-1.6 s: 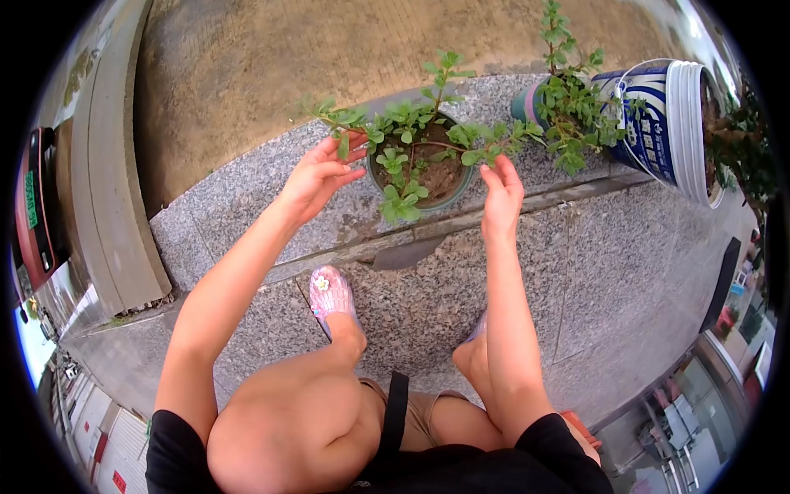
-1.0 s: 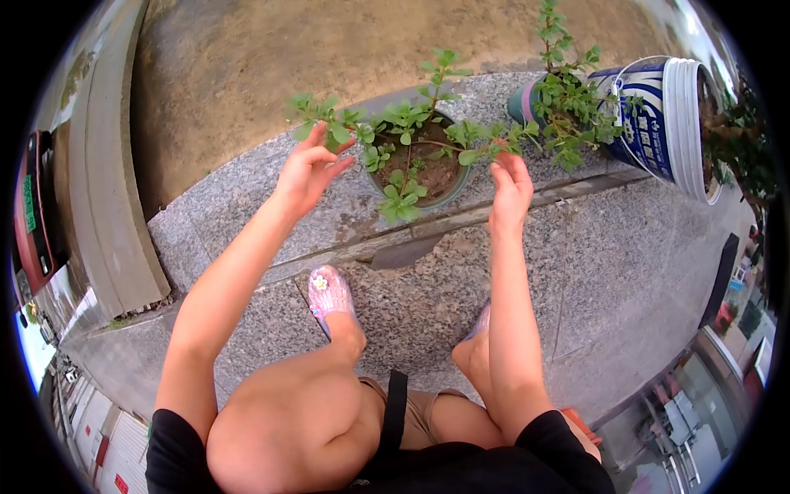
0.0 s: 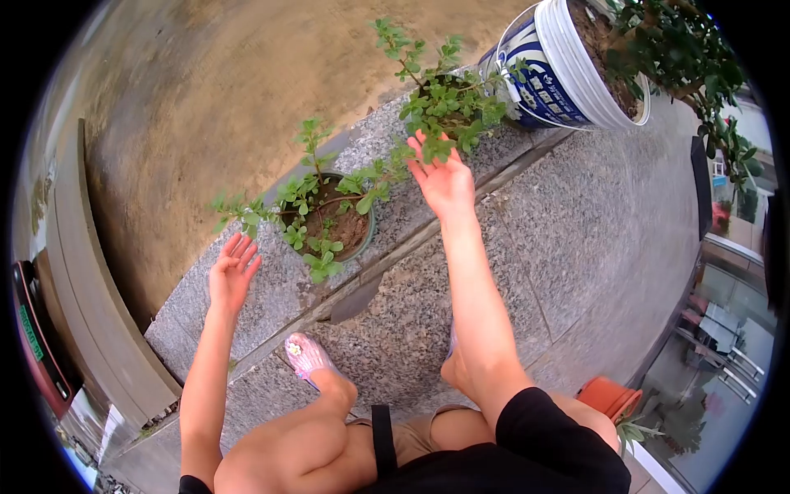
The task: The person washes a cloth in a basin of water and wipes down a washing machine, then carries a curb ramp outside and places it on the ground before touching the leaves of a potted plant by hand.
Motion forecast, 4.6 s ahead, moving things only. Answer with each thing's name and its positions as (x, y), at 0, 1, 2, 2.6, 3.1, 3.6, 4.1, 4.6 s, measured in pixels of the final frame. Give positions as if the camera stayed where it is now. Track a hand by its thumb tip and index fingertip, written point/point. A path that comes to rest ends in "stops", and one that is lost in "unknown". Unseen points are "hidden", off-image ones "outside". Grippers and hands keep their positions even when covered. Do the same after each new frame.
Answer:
left hand: (236, 259)/(239, 234) (235, 263)/(239, 245) (262, 229)/(263, 214) (256, 223)/(260, 213) (247, 232)/(250, 223) (241, 240)/(246, 229) stops
right hand: (441, 152)/(439, 133) (477, 136)/(482, 130) (376, 196)/(371, 183) (367, 195)/(375, 194) (369, 184)/(376, 189) (389, 181)/(384, 183) (381, 177)/(378, 184) (380, 178)/(386, 186)

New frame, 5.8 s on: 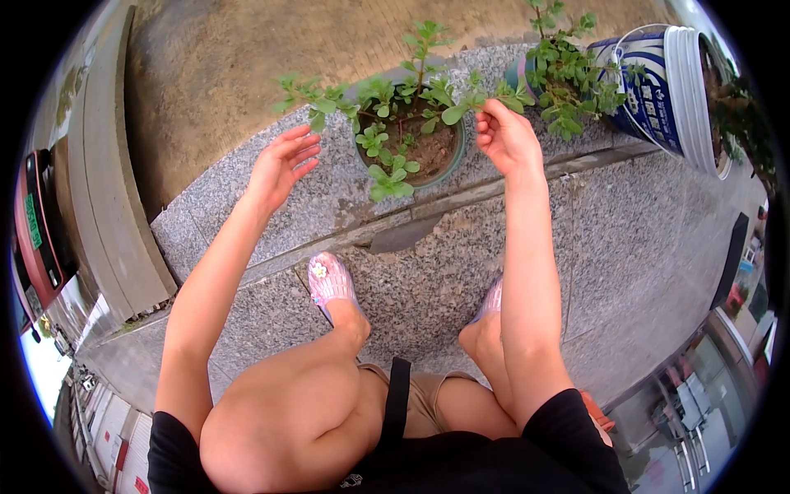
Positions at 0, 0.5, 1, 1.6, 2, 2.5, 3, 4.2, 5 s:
leafy green plant sprig: (512, 98) (543, 111) (438, 174) (410, 163) (424, 166) (423, 176) (406, 169) (415, 169) (410, 165)
right hand: (484, 101)/(479, 107) (503, 119)/(497, 118) (441, 170)/(438, 160) (429, 160)/(433, 153) (433, 163)/(434, 148) (420, 180)/(424, 169) (415, 176)/(413, 168) (413, 174)/(417, 163) (407, 173)/(411, 161)

